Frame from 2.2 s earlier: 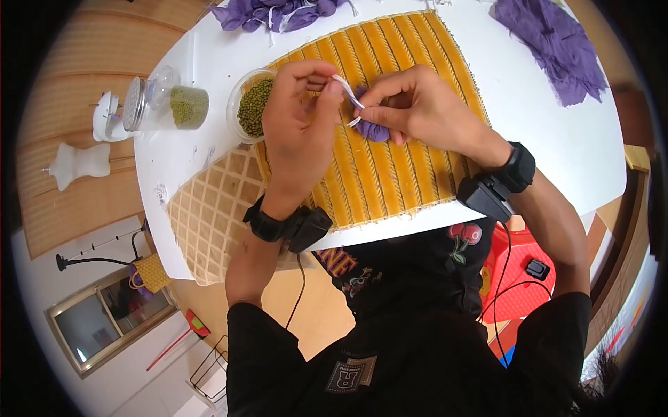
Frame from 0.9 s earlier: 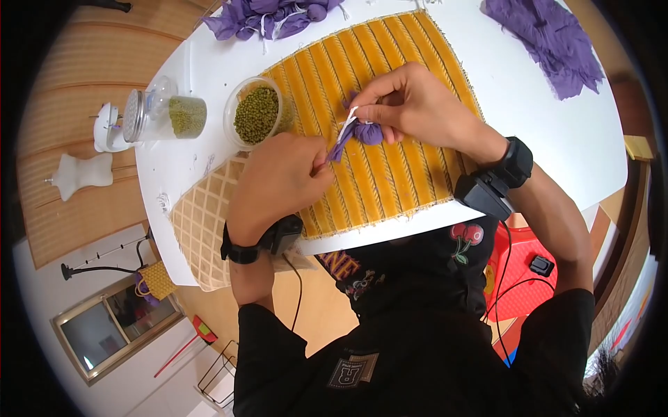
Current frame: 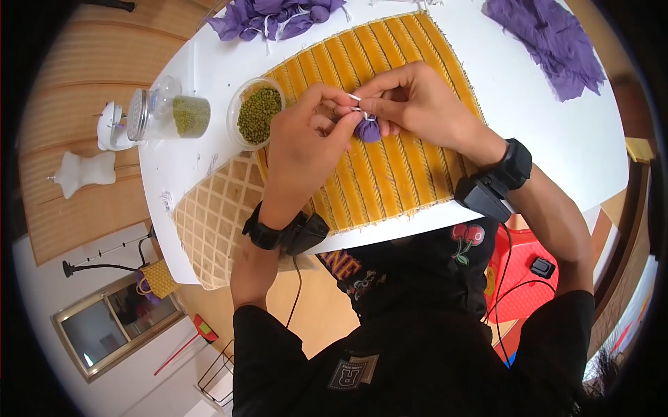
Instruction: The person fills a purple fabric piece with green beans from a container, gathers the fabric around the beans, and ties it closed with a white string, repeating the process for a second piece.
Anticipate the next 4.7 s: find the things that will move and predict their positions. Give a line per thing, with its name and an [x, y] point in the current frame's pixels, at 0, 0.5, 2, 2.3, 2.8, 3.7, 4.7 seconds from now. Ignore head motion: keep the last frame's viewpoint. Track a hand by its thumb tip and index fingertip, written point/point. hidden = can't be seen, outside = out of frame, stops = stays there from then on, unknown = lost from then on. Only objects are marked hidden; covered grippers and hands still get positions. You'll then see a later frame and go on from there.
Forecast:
right hand: [365, 106]/[357, 110] [364, 105]/[361, 108] [375, 107]/[371, 105] [375, 111]/[373, 105] [374, 112]/[376, 107] [367, 113]/[373, 112] [368, 113]/[369, 110]

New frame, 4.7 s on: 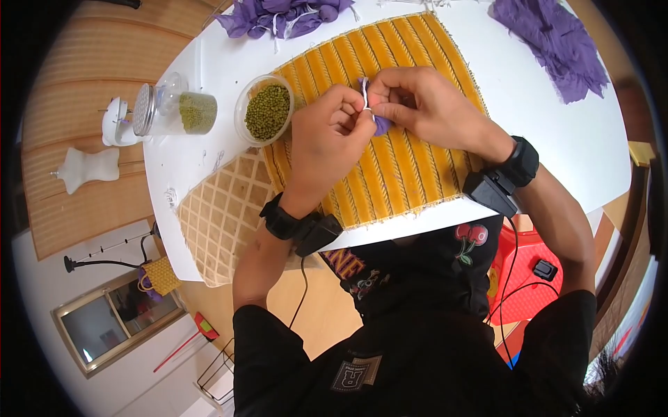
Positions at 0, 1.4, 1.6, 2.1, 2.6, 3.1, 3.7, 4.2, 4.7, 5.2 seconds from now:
white string: [366, 103] [369, 104] [367, 104] [366, 102] [370, 99] [370, 98] [375, 105] [373, 108] [378, 113] [374, 115]
right hand: [376, 111]/[378, 108] [377, 109]/[382, 108] [376, 110]/[380, 110] [376, 108]/[377, 107] [378, 99]/[377, 99] [380, 98]/[378, 95] [380, 96]/[382, 90] [387, 109]/[392, 101] [387, 106]/[394, 103] [387, 101]/[394, 101]

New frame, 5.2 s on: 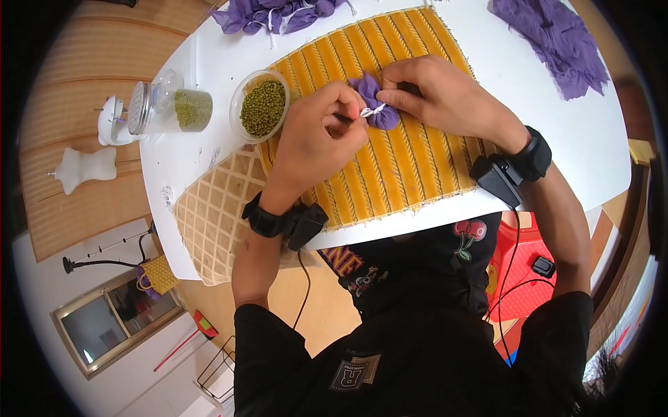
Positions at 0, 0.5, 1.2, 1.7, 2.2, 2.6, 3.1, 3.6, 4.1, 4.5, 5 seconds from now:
left hand: [364, 123]/[357, 113] [365, 114]/[365, 106] [365, 121]/[365, 108] [356, 123]/[353, 123] [359, 127]/[354, 127] [365, 130]/[355, 127] [366, 100]/[362, 92] [362, 97]/[361, 91] [377, 124]/[356, 134] [374, 122]/[359, 128] [387, 139]/[366, 144]
right hand: [384, 96]/[392, 96] [384, 94]/[394, 97] [383, 92]/[398, 94] [382, 90]/[398, 92] [384, 89]/[388, 83] [387, 82]/[392, 78] [382, 101]/[386, 101] [386, 112]/[390, 102] [392, 102]/[398, 104] [393, 92]/[393, 96] outside

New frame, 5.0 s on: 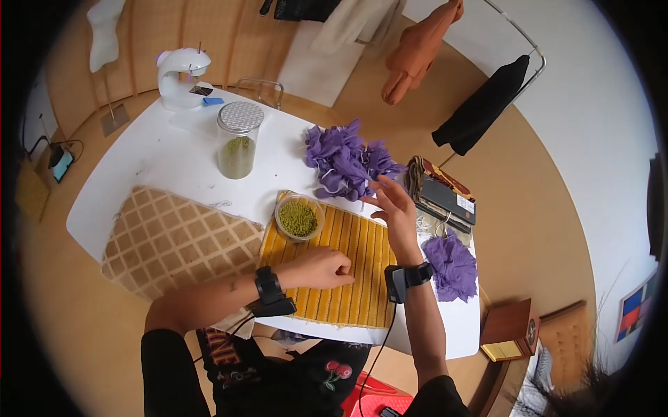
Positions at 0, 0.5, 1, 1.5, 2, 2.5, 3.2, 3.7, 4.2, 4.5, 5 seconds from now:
purple fabric piece: [452, 267] [452, 267] [447, 257] [448, 256] [373, 253] [362, 257] [412, 230] [354, 239] [349, 239] [350, 239] [339, 250]
left hand: [351, 282]/[335, 278] [352, 277]/[340, 275] [351, 270]/[341, 273] [352, 266]/[346, 269] [359, 257]/[358, 249] [353, 258]/[356, 248] [352, 246]/[358, 250] [344, 227]/[362, 241] [341, 221]/[363, 233] [339, 219]/[361, 234] [332, 214]/[358, 233]
right hand: [380, 192]/[375, 185] [443, 246]/[446, 242] [457, 256]/[459, 258] [457, 254]/[460, 257] [388, 258]/[391, 250] [375, 255]/[374, 251] [438, 212]/[439, 213] [336, 280]/[327, 271] [344, 267]/[357, 256] [336, 279]/[336, 271] [320, 302]/[321, 292]

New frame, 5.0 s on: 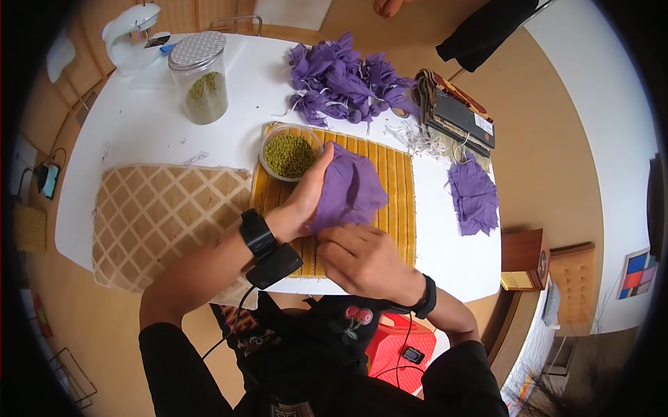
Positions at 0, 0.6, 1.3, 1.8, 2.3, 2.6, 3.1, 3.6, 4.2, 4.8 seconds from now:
purple fabric piece: [347, 192] [343, 209] [343, 214] [347, 210] [342, 216] [344, 215] stops
small portion of green beans: hidden hidden [293, 154] [309, 134] [348, 186] [344, 204] stops
left hand: [332, 144]/[368, 164] [337, 151]/[368, 168] [340, 156]/[365, 170] [340, 158]/[365, 173] [341, 160]/[364, 173] [339, 161]/[361, 170] [337, 160]/[356, 172] [338, 158]/[362, 175] stops
right hand: [329, 260]/[329, 249] [354, 165]/[349, 156] [292, 162]/[280, 153] [305, 148]/[299, 144] [348, 205]/[341, 197] [353, 197]/[340, 194] [353, 190]/[343, 191] [355, 199]/[355, 195] [330, 171]/[326, 164] [299, 156]/[290, 144]

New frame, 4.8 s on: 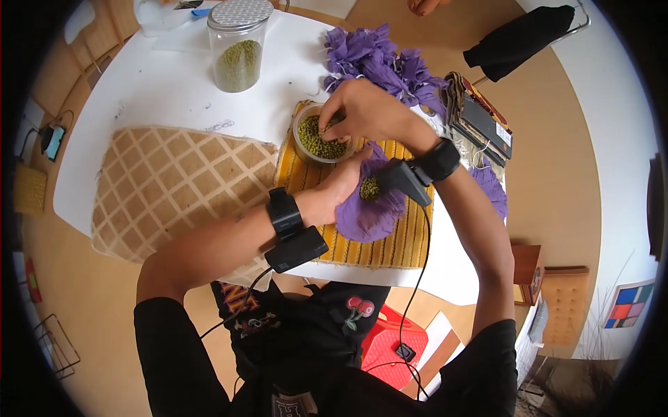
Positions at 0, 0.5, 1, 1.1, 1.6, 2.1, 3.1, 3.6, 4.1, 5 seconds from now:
purple fabric piece: [369, 199] [369, 200] [370, 198] [370, 198] [369, 196] [369, 196] [371, 183] [386, 187] [390, 180] [380, 186]
left hand: [371, 148]/[391, 162] [370, 147]/[389, 161] [372, 145]/[394, 165] [372, 145]/[393, 166] [370, 149]/[390, 164] [370, 147]/[392, 166] [373, 148]/[394, 167] [380, 139]/[403, 170] [379, 142]/[402, 166] [378, 144]/[400, 166]
right hand: [334, 137]/[325, 124] [381, 177]/[374, 168] [388, 174]/[379, 170] [388, 174]/[378, 170] [349, 132]/[342, 127] [363, 126]/[353, 117] [372, 220]/[377, 208] [393, 168]/[391, 165] [399, 217]/[403, 209] [378, 137]/[378, 122]

